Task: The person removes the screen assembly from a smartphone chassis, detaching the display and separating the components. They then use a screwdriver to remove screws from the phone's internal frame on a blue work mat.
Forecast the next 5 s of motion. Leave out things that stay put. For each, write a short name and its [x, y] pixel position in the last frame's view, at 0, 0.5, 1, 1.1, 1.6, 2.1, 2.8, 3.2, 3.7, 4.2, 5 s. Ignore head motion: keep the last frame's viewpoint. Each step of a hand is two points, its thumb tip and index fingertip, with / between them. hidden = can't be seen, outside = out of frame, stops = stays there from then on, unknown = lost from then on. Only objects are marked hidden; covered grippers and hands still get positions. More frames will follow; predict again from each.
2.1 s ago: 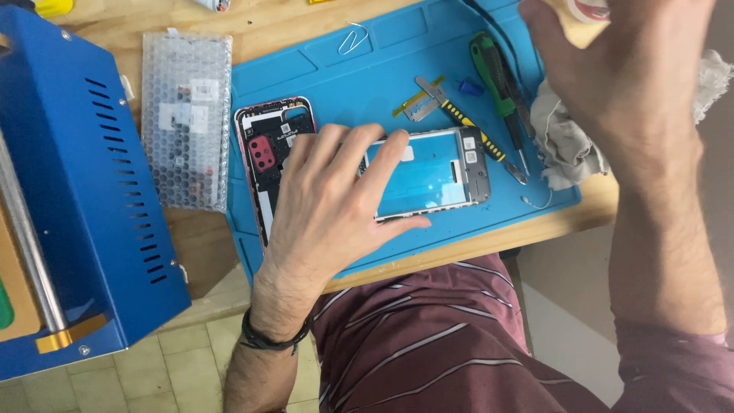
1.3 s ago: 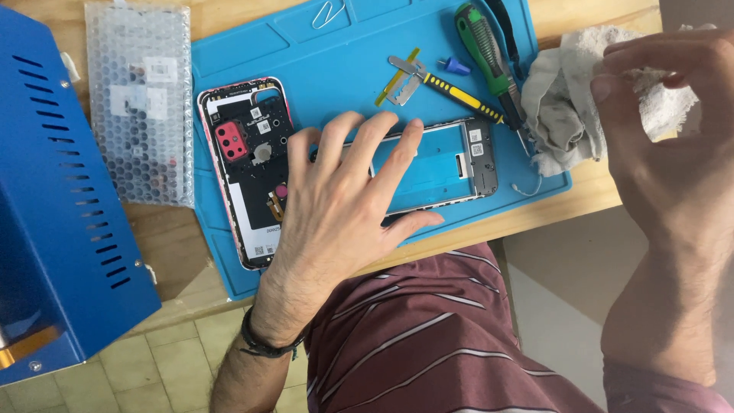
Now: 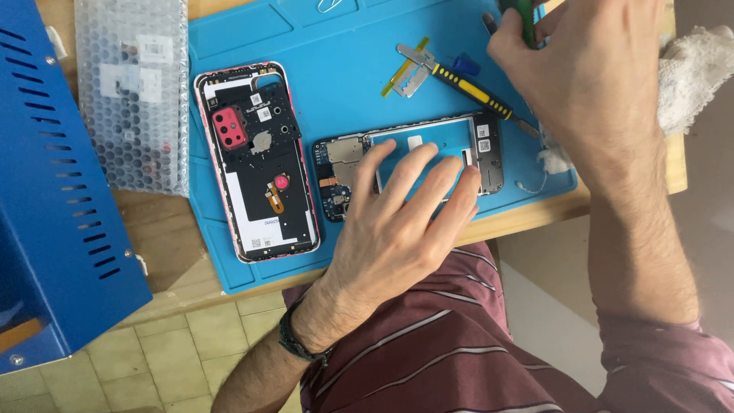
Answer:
green and black screwdriver: [525, 23] [533, 39] outside outside outside outside [443, 54] outside [671, 5] [596, 112] [564, 150]
yellow and black metal spudger: [468, 88] [468, 88] [468, 88] [468, 88] [468, 88] [468, 88] [438, 63] outside hidden hidden hidden
left hand: [469, 185]/[467, 179] [494, 204]/[470, 167] [491, 205]/[470, 177] [488, 206]/[469, 178] [472, 214]/[452, 193] [459, 202]/[448, 198] [463, 201]/[446, 199] [468, 207]/[455, 195] [475, 198]/[462, 186] [481, 188]/[467, 185] [542, 181]/[540, 116]
right hand: [527, 18]/[561, 28] outside/[568, 16] outside [452, 14]/outside outside outside [453, 63]/[455, 37] outside [692, 27]/[650, 14] [663, 96]/[598, 107] [593, 215]/[620, 132]

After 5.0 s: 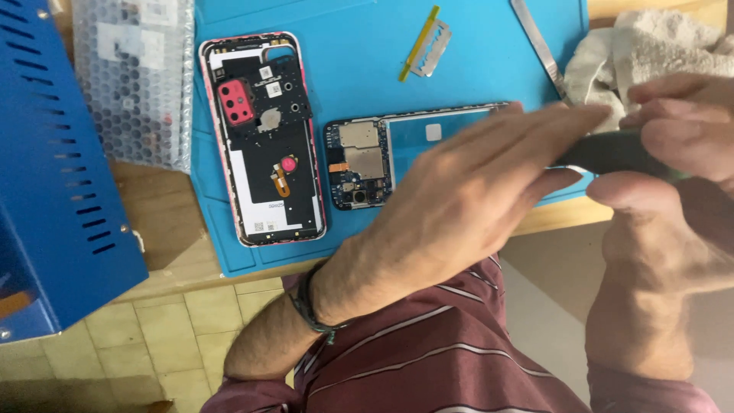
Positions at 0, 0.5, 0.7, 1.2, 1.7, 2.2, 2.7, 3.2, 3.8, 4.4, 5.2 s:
green and black screwdriver: [619, 153] [642, 141] [627, 152] [604, 138] [629, 131] [622, 133] [621, 121] [619, 124] [632, 126] [631, 114] [667, 114]
left hand: [576, 184]/[587, 112] [604, 180]/[616, 116] [611, 173]/[595, 129] [480, 204]/[480, 218] [495, 211]/[496, 206] [495, 211]/[497, 207] [493, 209]/[495, 204] [493, 213]/[497, 204] [499, 213]/[499, 206] [493, 212]/[497, 204] [499, 208]/[487, 206]
right hand: [632, 225]/[682, 138] [646, 178]/[659, 147] [637, 169]/[645, 120] [666, 187]/[653, 84] [700, 151]/[714, 101] [722, 170]/[706, 111] outside/[719, 73] [720, 152]/[704, 95] [733, 152]/[713, 88] [700, 153]/[732, 34] outside/[716, 96]

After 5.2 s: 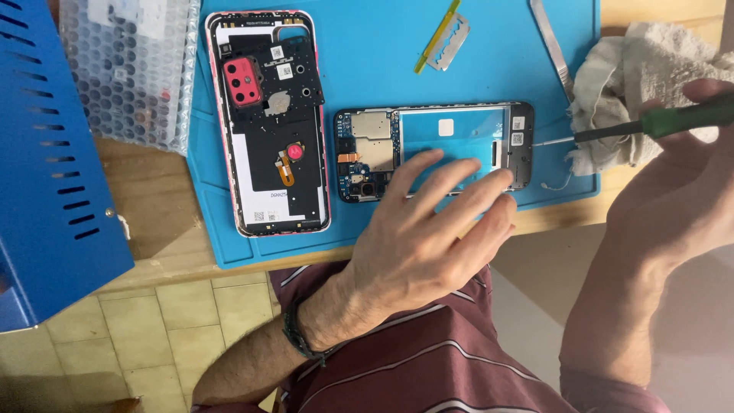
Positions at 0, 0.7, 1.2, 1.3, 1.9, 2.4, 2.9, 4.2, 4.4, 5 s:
green and black screwdriver: [665, 122] [675, 129] [681, 133] [671, 140] [647, 134] [647, 163] [650, 155] [660, 147] [664, 128] [658, 141]
left hand: [511, 205]/[499, 203] [459, 163]/[426, 169] [309, 133]/[284, 125] [314, 132]/[293, 123] [474, 183]/[461, 180] [492, 199]/[482, 185] [482, 200]/[473, 191] [478, 195]/[468, 191] stops

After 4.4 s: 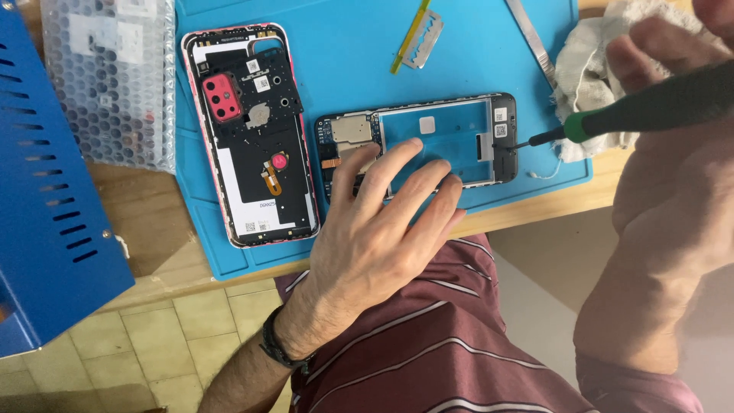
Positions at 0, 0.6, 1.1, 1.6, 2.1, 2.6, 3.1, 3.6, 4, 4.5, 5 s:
green and black screwdriver: [637, 112] [638, 124] [632, 113] [634, 111] [632, 112] [637, 118] [649, 108] [636, 94] [641, 108] [669, 132] [640, 143]
left hand: [458, 193]/[447, 189] [457, 192]/[447, 188] [458, 192]/[447, 188] [458, 192]/[448, 186] [459, 194]/[447, 189] [458, 192]/[447, 188] [490, 177]/[473, 165] [486, 178]/[481, 177] [511, 186]/[480, 149] [339, 164]/[326, 172] [304, 164]/[282, 156]
right hand: [724, 142]/[722, 10] [687, 140]/[729, 53] outside/[677, 46] [720, 131]/[721, 21] [730, 113]/[712, 28] [667, 113]/[657, 85] [722, 91]/[683, 88] [716, 68]/[691, 30] [720, 83]/[719, 39] [723, 131]/[699, 119] [714, 133]/[659, 128]

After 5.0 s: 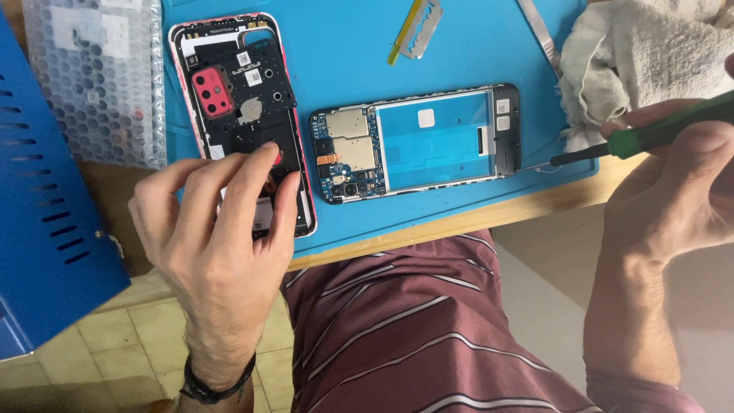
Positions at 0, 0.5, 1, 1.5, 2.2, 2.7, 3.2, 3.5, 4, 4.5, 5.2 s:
green and black screwdriver: [648, 135] [643, 203] [641, 169] [640, 153] [645, 165] [639, 144] [642, 144] [645, 143] [649, 170] [645, 151] [647, 174]
left hand: [295, 161]/[272, 154] [487, 188]/[491, 177] [480, 187]/[487, 183] stops
right hand: [727, 125]/[668, 119] outside/[727, 177] [643, 307]/[602, 246] [681, 244]/[655, 192] [685, 193]/[709, 125] [654, 187]/[716, 102] unknown

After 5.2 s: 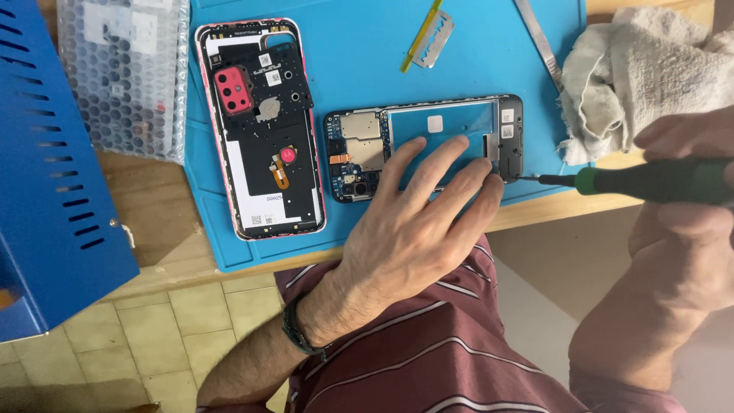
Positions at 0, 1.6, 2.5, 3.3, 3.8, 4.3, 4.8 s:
green and black screwdriver: [645, 181] [659, 128] [687, 91] [636, 76] [647, 105] [645, 98] [647, 84]
left hand: [484, 191]/[492, 185] [406, 158]/[389, 177] [363, 172]/[352, 166] [481, 200]/[479, 194] [482, 199]/[478, 194] [482, 202]/[477, 196] [477, 202]/[473, 197]
right hand: outside/[716, 93] [722, 111]/[710, 103] outside/[730, 55] [722, 41]/[657, 55] [679, 110]/[641, 58] outside/[707, 50] outside

